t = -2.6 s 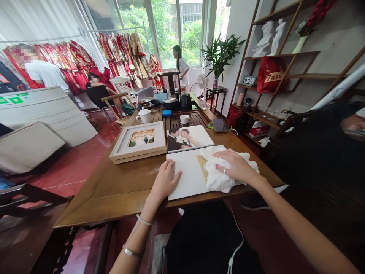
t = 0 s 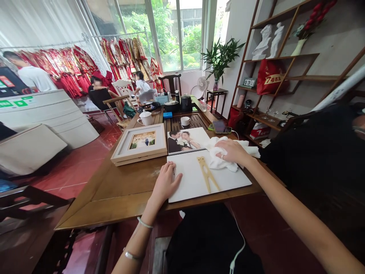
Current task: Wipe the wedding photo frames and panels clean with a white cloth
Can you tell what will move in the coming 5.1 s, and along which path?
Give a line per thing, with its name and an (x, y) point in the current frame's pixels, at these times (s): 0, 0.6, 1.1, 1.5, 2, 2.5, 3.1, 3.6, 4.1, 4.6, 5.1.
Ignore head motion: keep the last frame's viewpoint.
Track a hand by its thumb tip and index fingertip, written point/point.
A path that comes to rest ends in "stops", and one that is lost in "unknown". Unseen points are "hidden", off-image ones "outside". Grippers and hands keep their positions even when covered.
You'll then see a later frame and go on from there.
white cloth: (228, 154) (236, 177) (221, 160) (230, 182) (219, 158) (216, 165) (216, 169) (209, 163) (216, 185) (197, 163) (208, 179)
right hand: (218, 153)/(215, 149) (230, 181)/(223, 175) (213, 162)/(208, 157) (224, 187)/(217, 180) (207, 157)/(205, 152) (207, 166)/(203, 162) (206, 170)/(202, 165) (198, 166)/(196, 163) (208, 193)/(201, 185) (186, 161)/(185, 154) (201, 192)/(191, 175)

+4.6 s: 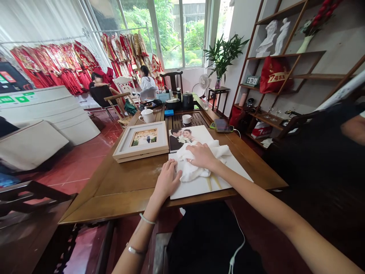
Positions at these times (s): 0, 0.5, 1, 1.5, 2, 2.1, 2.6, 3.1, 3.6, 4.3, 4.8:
white cloth: (198, 161) (209, 177) (199, 161) (199, 174) (193, 172) (193, 179) (212, 185) (234, 156) (237, 163) (233, 158) (238, 176)
left hand: (180, 171)/(180, 165) (179, 172)/(180, 164) (180, 171)/(180, 165) (173, 161)/(178, 158) (179, 162)/(176, 153) (178, 162)/(175, 153) (180, 170)/(180, 163) stops
right hand: (187, 159)/(187, 152) (202, 190)/(193, 172) (186, 165)/(184, 152) (186, 177)/(184, 160) (179, 174)/(177, 159) (181, 183)/(179, 166) (205, 194)/(196, 186) (225, 155)/(220, 148) (231, 162)/(225, 155) (224, 157)/(218, 151) (234, 179)/(223, 172)

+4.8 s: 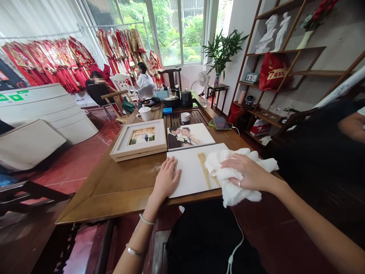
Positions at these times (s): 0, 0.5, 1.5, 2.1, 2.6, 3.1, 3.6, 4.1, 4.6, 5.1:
white cloth: (237, 174) (229, 159) (224, 157) (231, 180) (210, 153) (212, 168) (213, 167) (203, 161) (207, 173) (197, 167)
right hand: (232, 177)/(222, 170) (222, 158)/(215, 151) (214, 156)/(211, 150) (229, 184)/(217, 176) (201, 152)/(198, 146) (207, 174)/(196, 169) (207, 171)/(198, 164) (190, 165)/(186, 158) (197, 178)/(189, 164) (185, 170)/(182, 156)

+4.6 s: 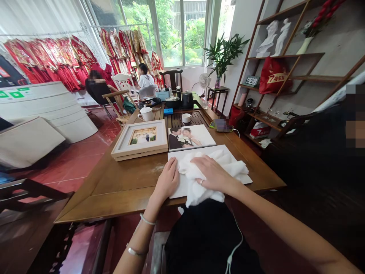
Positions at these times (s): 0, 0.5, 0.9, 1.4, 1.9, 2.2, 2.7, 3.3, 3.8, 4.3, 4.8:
white cloth: (208, 174) (197, 168) (205, 176) (197, 165) (205, 180) (194, 165) (194, 176) (212, 180) (232, 153) (234, 164) (240, 171)
left hand: (177, 169)/(179, 159) (176, 170)/(180, 159) (177, 169)/(180, 161) (176, 170)/(182, 162) (177, 171)/(181, 161) (174, 166)/(181, 164) (168, 161)/(174, 163) (178, 167)/(178, 161) stops
right hand: (198, 179)/(190, 165) (186, 171)/(183, 156) (196, 181)/(192, 167) (183, 168)/(180, 159) (193, 184)/(188, 169) (179, 165)/(180, 156) (175, 181)/(177, 169) (202, 180)/(197, 169) (219, 150)/(216, 143) (223, 164)/(220, 156) (228, 171)/(223, 161)

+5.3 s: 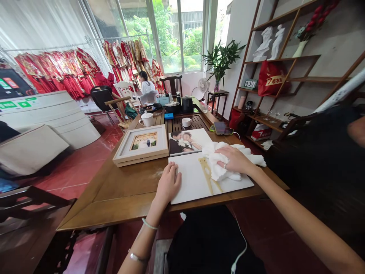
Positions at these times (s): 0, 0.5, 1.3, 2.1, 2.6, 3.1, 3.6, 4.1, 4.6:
white cloth: (228, 161) (236, 178) (237, 182) (230, 175) (235, 171) (214, 165) (221, 172) (204, 164) (215, 187)
right hand: (218, 161)/(214, 154) (228, 179)/(220, 171) (227, 183)/(219, 173) (218, 176)/(213, 167) (221, 169)/(218, 160) (202, 165)/(198, 158) (210, 173)/(206, 164) (192, 164)/(189, 158) (201, 190)/(196, 181)

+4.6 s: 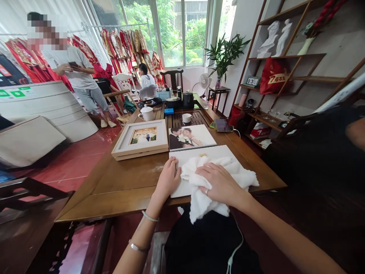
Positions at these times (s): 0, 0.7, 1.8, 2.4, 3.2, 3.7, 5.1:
white cloth: (214, 183) (202, 181) (197, 177) (234, 175) (245, 177) (237, 156) (234, 171)
left hand: (179, 168)/(180, 162) (177, 169)/(184, 162) (172, 158)/(173, 156) (181, 169)/(180, 162) stops
right hand: (201, 186)/(195, 176) (192, 186)/(183, 170) (180, 181)/(176, 171) (220, 174)/(213, 163) (235, 178)/(226, 168) (228, 155)/(221, 147) (222, 173)/(213, 165)

